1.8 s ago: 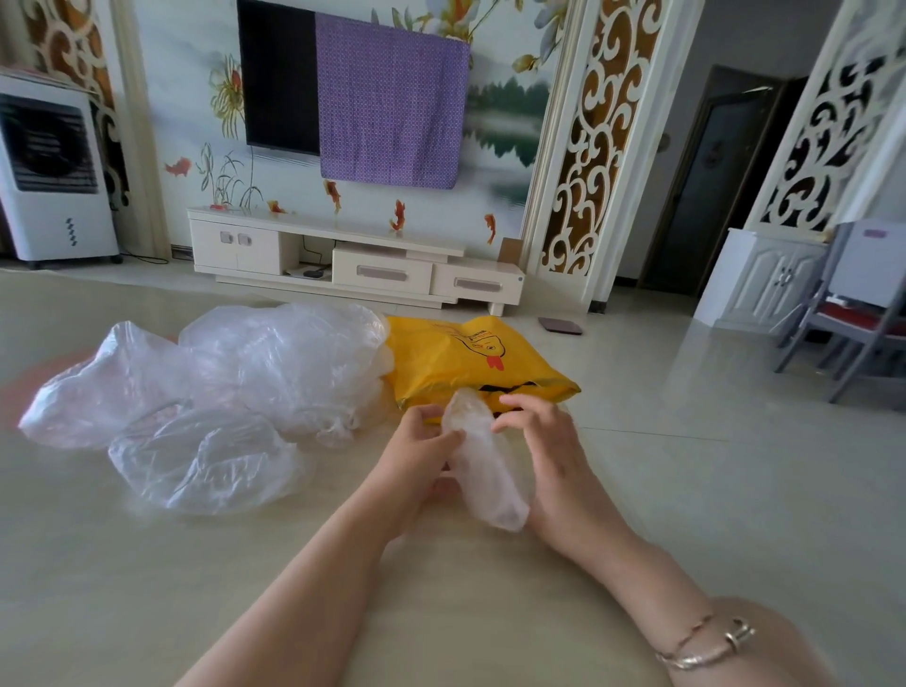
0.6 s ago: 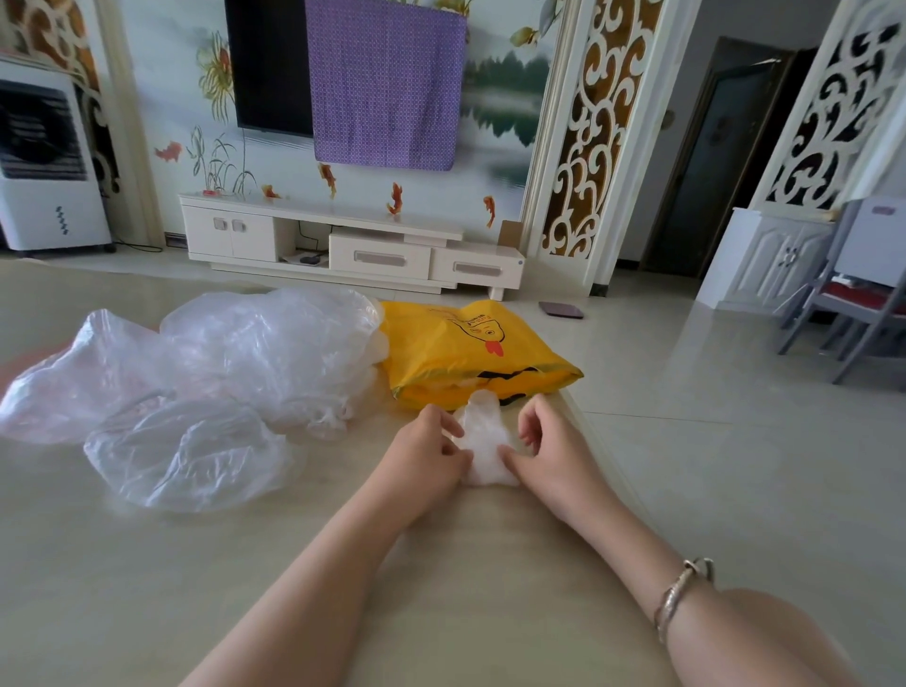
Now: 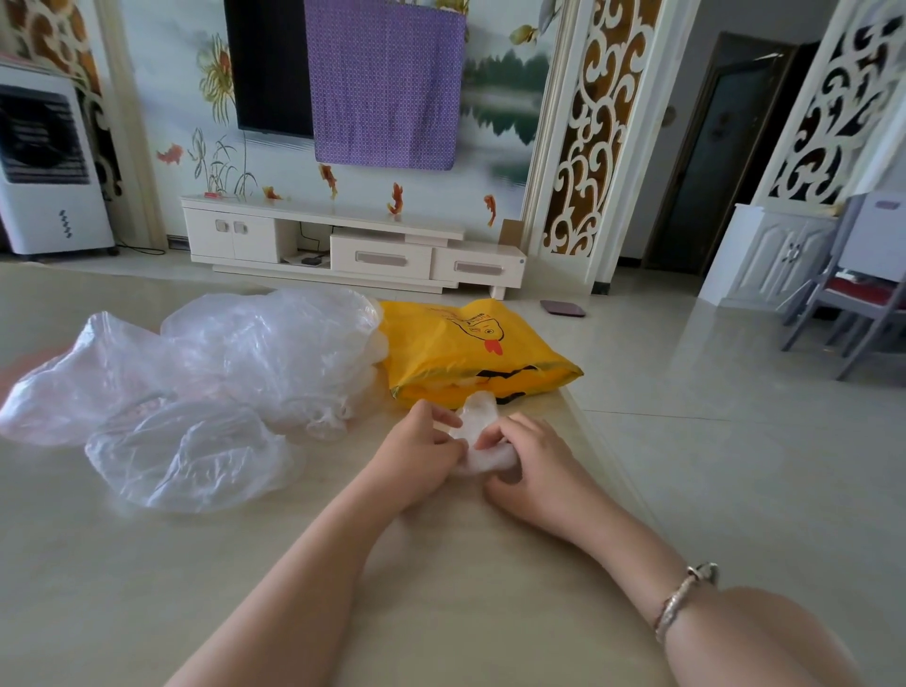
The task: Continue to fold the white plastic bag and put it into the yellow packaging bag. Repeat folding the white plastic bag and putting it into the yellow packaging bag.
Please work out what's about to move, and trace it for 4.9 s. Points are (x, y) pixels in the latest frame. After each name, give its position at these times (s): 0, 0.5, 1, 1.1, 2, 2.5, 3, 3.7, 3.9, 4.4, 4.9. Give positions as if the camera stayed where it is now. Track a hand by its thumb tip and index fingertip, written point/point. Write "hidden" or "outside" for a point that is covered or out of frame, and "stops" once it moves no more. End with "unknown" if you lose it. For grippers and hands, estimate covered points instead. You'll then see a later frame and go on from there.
yellow packaging bag: (473, 351) (473, 351) (473, 351) (473, 351) (473, 351) (462, 338) (451, 335) (463, 339) stops
white plastic bag: (483, 436) (497, 435) (479, 448) (477, 451) (489, 413) (422, 377) hidden hidden hidden hidden hidden
white plastic bag: hidden hidden hidden hidden hidden hidden hidden (336, 336) (363, 330) (453, 359) (439, 384)
left hand: (466, 435)/(458, 418) (477, 442)/(474, 422) (452, 428)/(449, 415) (452, 428)/(445, 414) (435, 394)/(434, 383) (384, 391)/(393, 385) (381, 388)/(395, 372) (344, 384)/(345, 360) (358, 365)/(380, 344) (438, 381)/(440, 383) (443, 393)/(440, 393)
right hand: (488, 477)/(478, 450) (506, 440)/(518, 424) (491, 425)/(497, 434) (491, 429)/(502, 419) (517, 421)/(506, 424) (433, 387)/(421, 373) (419, 382)/(426, 383) (450, 411)/(431, 390) (458, 398)/(436, 387) (469, 366)/(443, 367) (456, 372)/(444, 376)

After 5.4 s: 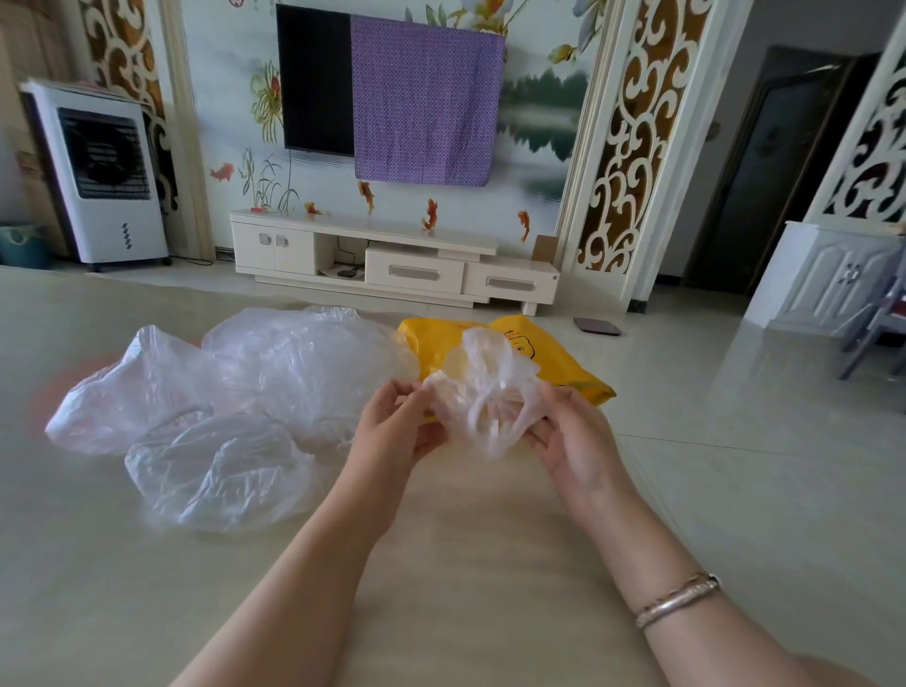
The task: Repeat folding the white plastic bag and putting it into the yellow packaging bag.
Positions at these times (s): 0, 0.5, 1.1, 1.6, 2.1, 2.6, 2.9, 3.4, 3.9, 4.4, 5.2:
white plastic bag: (487, 392) (508, 465) (463, 410) (490, 429) (483, 451) (488, 473) (483, 483) (499, 481) (482, 473) (484, 462) (485, 471)
left hand: (432, 387)/(428, 399) (432, 360)/(465, 397) (441, 387)/(431, 384) (409, 391)/(410, 416) (402, 429)/(402, 390) (492, 490)/(471, 419) (486, 506)/(454, 431) (489, 496)/(472, 457) (464, 510)/(462, 454) (420, 431)/(437, 455) (413, 427)/(420, 405)
right hand: (535, 385)/(527, 394) (525, 390)/(523, 402) (510, 425)/(498, 436) (554, 396)/(563, 405) (545, 430)/(552, 416) (504, 443)/(478, 419) (500, 474)/(501, 434) (496, 523)/(501, 455) (525, 466)/(524, 469) (531, 439)/(535, 469) (519, 449)/(540, 465)

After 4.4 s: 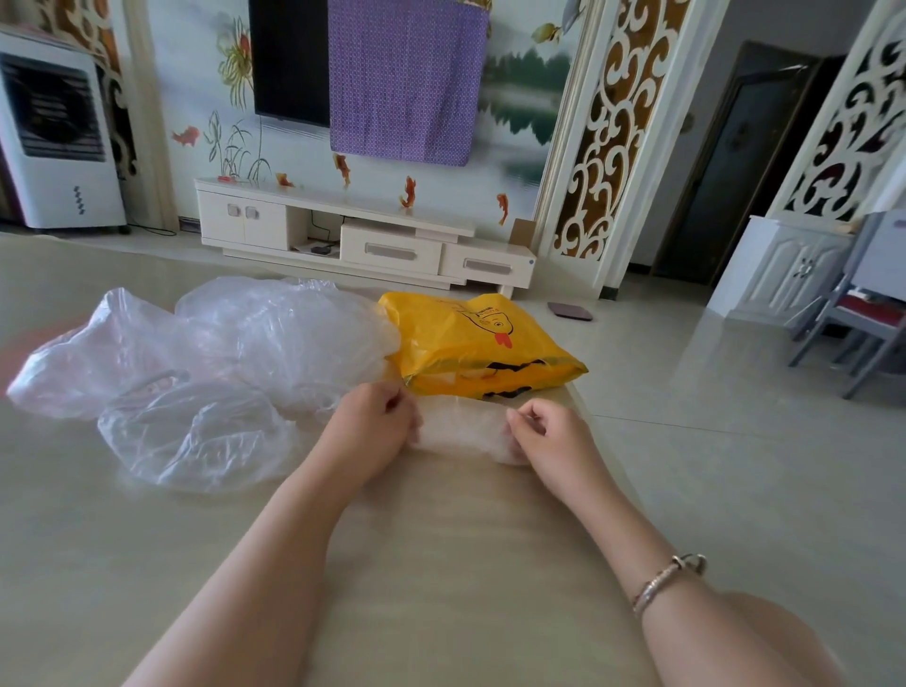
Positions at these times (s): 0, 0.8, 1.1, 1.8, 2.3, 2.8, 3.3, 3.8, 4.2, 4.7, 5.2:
white plastic bag: (463, 429) (463, 438) (494, 434) (462, 424) (467, 443) (465, 425) (465, 427) (460, 423) (475, 430) (467, 440) (458, 451)
left hand: (401, 399)/(417, 422) (394, 395)/(401, 374) (489, 391)/(480, 378) (447, 411)/(440, 380) (453, 435)/(461, 422) (465, 405)/(449, 424) (451, 429)/(436, 411) (459, 402)/(441, 394) (489, 464)/(478, 430) (443, 430)/(463, 435) (440, 408)/(429, 400)
right hand: (508, 408)/(511, 436) (496, 417)/(516, 432) (514, 399)/(540, 412) (479, 454)/(482, 396) (479, 478)/(476, 471) (472, 416)/(492, 427) (476, 467)/(462, 433) (474, 447)/(464, 429) (480, 443)/(487, 435) (487, 419)/(500, 453) (463, 428)/(484, 436)

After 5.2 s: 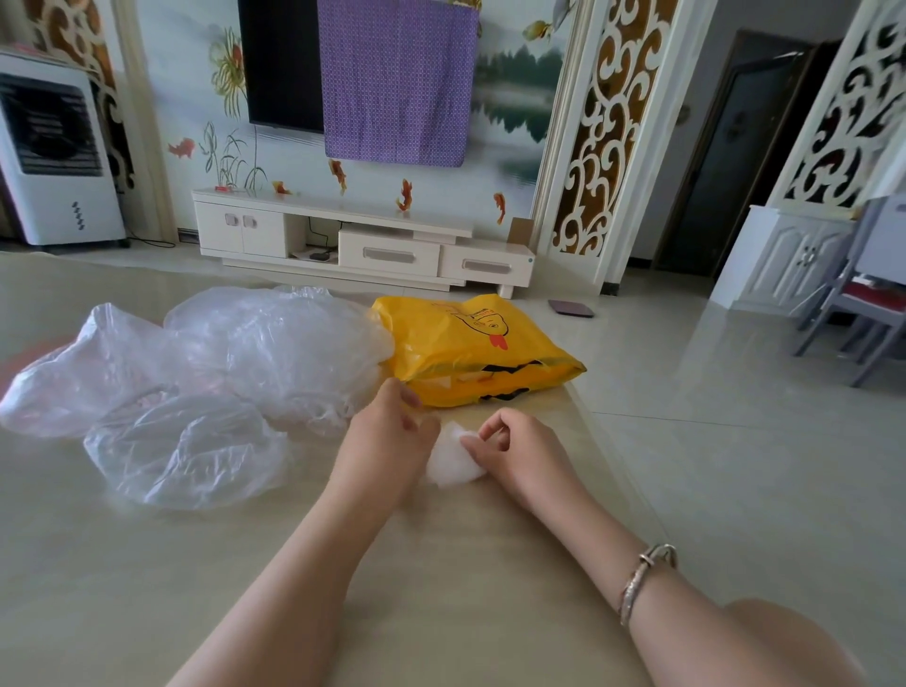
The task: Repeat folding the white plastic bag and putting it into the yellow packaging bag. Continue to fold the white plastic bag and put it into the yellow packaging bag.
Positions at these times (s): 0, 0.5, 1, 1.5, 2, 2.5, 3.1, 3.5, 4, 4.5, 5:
yellow packaging bag: (471, 348) (471, 348) (463, 332) (438, 317) (466, 325) stops
white plastic bag: (453, 456) (462, 450) (453, 379) hidden hidden hidden hidden hidden hidden hidden hidden
white plastic bag: hidden hidden hidden hidden hidden (358, 322) (425, 347) (443, 417) (481, 389) (489, 386) (476, 390)
left hand: (433, 413)/(422, 406) (455, 459)/(455, 456) (424, 383)/(415, 373) (397, 387)/(410, 392) (342, 385)/(337, 366) (351, 352)/(377, 329) (428, 366)/(428, 354) (453, 384)/(444, 371) (473, 398)/(460, 398) (438, 381)/(419, 398) (435, 341)/(441, 358)
right hand: (458, 433)/(480, 439) (463, 432)/(480, 427) (473, 381)/(467, 376) (417, 377)/(422, 378) (454, 416)/(433, 404) (466, 399)/(449, 399) (472, 398)/(449, 364) (434, 415)/(433, 383) (471, 403)/(467, 378) (524, 372)/(499, 363) (510, 369)/(506, 374)

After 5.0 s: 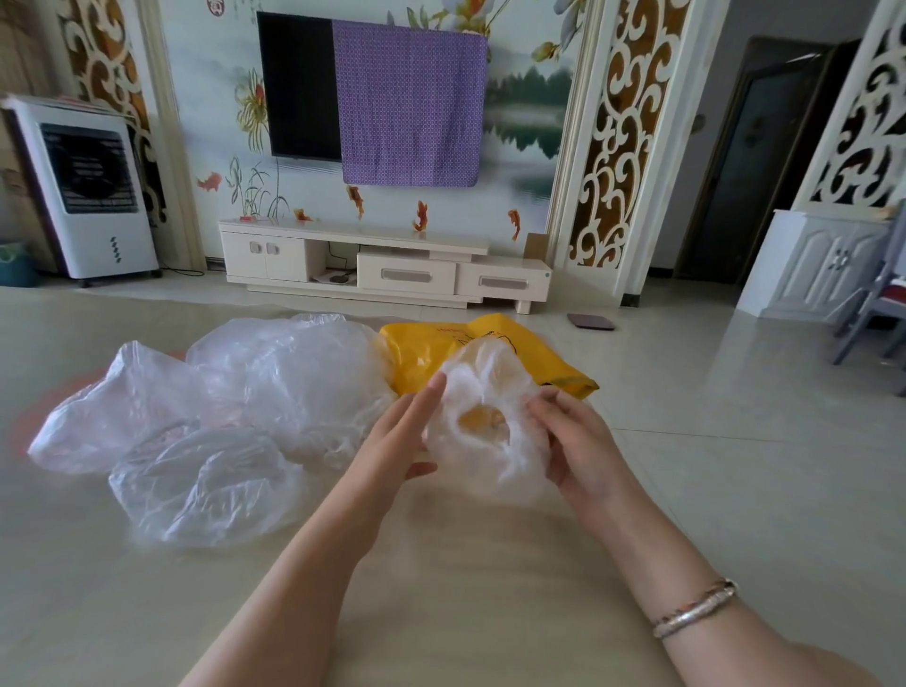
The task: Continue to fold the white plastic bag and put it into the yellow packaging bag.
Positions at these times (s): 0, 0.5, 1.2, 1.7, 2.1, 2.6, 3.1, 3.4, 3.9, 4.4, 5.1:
white plastic bag: (488, 421) (493, 472) (481, 451) (488, 471) (494, 482) (505, 498) (499, 465) (487, 466) (474, 474) (496, 491) (474, 465)
left hand: (444, 374)/(452, 389) (455, 424)/(463, 438) (395, 415)/(405, 437) (435, 432)/(432, 397) (495, 503)/(471, 431) (481, 478)/(478, 456) (463, 459)/(452, 480) (434, 446)/(432, 472) (403, 445)/(403, 437) (464, 393)/(472, 401) (447, 442)/(435, 415)
right hand: (524, 397)/(519, 403) (508, 399)/(493, 409) (524, 405)/(542, 412) (538, 441)/(536, 414) (507, 498)/(509, 442) (513, 540)/(506, 471) (547, 452)/(547, 469) (532, 445)/(533, 465) (511, 441)/(541, 434) (521, 435)/(552, 466) (534, 448)/(542, 411)

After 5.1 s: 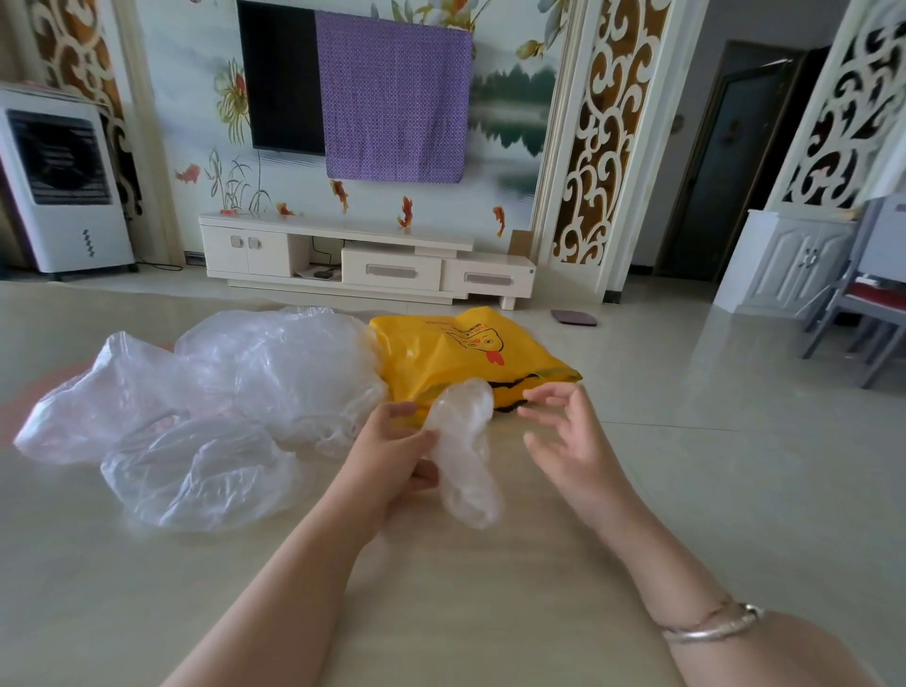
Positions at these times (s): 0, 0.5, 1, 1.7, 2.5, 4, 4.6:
white plastic bag: (464, 450) (469, 458) (481, 452) (480, 451) (474, 459) (487, 439) hidden
left hand: (438, 428)/(426, 403) (446, 436)/(428, 394) (459, 415)/(455, 462) (458, 458)/(444, 436) (459, 462)/(459, 452) (446, 426)/(447, 413) (412, 399)/(415, 376)
right hand: (522, 433)/(530, 397) (488, 488)/(482, 478) (489, 446)/(510, 478) (474, 492)/(467, 451) (490, 443)/(497, 436) (519, 424)/(522, 421) (427, 405)/(416, 392)

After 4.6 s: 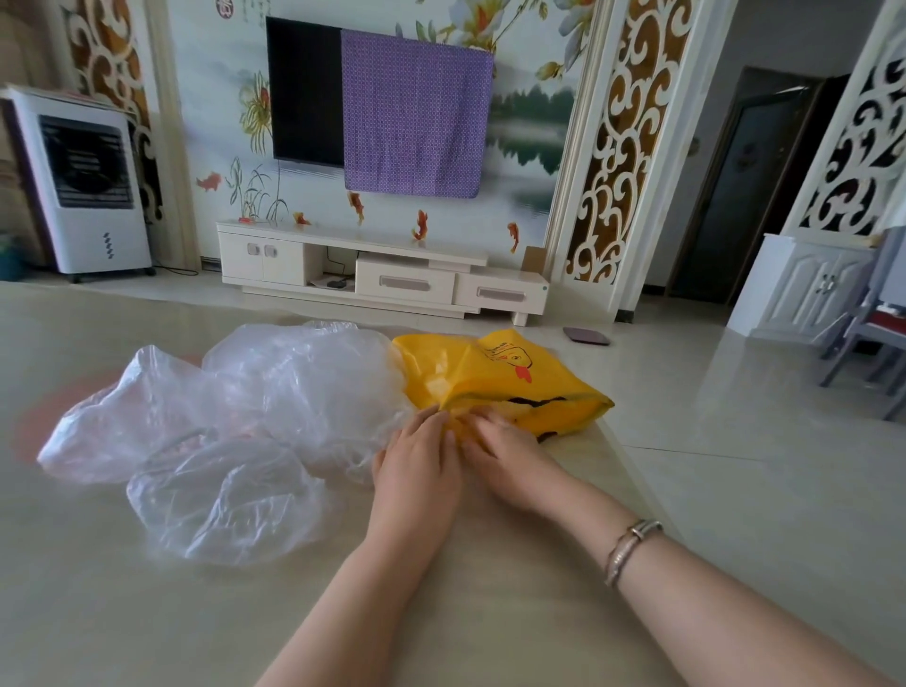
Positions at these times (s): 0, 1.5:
left hand: (445, 427)/(447, 401) (448, 425)/(468, 417)
right hand: (458, 432)/(445, 416) (500, 460)/(493, 440)

